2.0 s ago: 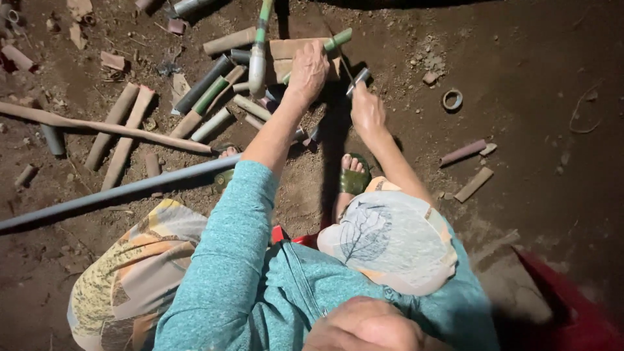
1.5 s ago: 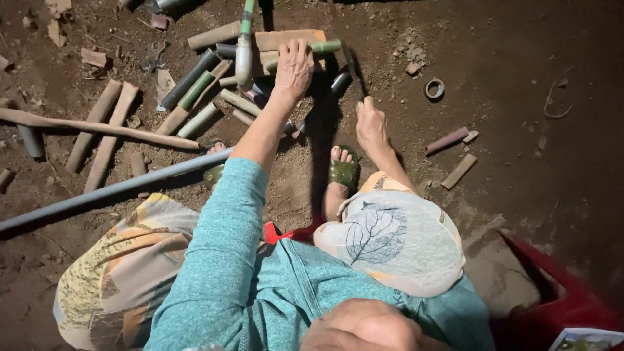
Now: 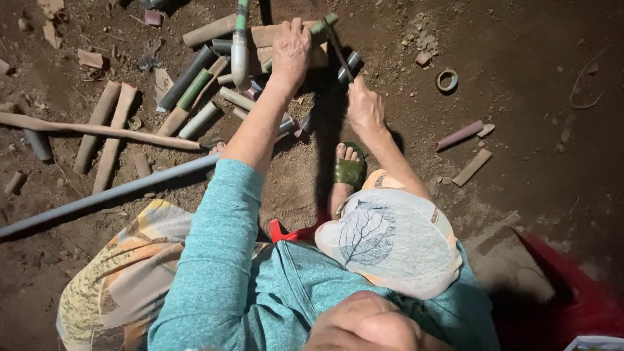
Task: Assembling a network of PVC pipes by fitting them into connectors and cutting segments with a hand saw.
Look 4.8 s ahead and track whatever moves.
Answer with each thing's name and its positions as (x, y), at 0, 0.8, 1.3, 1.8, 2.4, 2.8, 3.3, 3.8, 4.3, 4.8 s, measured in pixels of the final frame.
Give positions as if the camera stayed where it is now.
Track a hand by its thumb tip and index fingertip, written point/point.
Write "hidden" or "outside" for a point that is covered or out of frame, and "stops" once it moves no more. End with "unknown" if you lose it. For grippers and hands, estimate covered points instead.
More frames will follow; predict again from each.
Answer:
hand saw blade: (338, 51) (338, 60) (334, 58) (338, 58) (345, 55) (334, 60) (330, 48) (332, 58) (335, 67) (331, 62)
left hand: (293, 46)/(302, 35) (303, 39)/(307, 30) (309, 41)/(306, 35) stops
right hand: (350, 86)/(354, 91) (352, 91)/(357, 95) (348, 93)/(352, 94) (350, 93)/(353, 96) (356, 95)/(357, 102) (348, 92)/(352, 99) (342, 77)/(345, 82) (349, 95)/(350, 97) (351, 104)/(354, 106) (346, 96)/(349, 97)

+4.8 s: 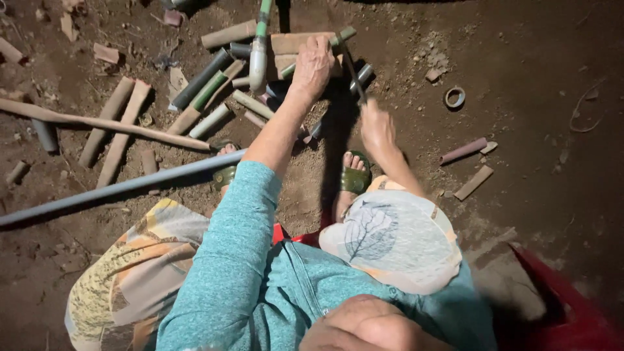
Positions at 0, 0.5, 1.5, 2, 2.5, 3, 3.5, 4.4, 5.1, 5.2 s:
hand saw blade: (351, 68) (341, 39) (326, 24) (335, 37) (347, 67) (350, 76) (347, 72) (333, 37) (338, 48) (346, 70)
right hand: (363, 103)/(366, 104) (357, 87)/(358, 90) (348, 69)/(351, 72) (357, 86)/(355, 86) (360, 103)/(363, 108) (361, 111)/(364, 115) (359, 110)/(362, 114) (349, 73)/(349, 77) (353, 84)/(352, 87) (360, 110)/(361, 113)

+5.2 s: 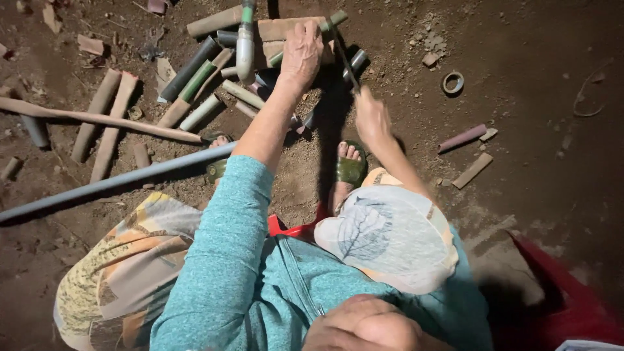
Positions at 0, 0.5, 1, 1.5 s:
short green PVC pipe: (307, 39) (291, 30) (296, 34) (299, 31)
hand saw blade: (343, 55) (351, 51) (329, 48) (320, 25)
left hand: (314, 38)/(311, 27) (290, 30)/(298, 16) (295, 38)/(298, 31) (302, 34)/(303, 33)
right hand: (358, 97)/(360, 99) (365, 97)/(365, 102) (349, 83)/(355, 88) (341, 57)/(339, 53)

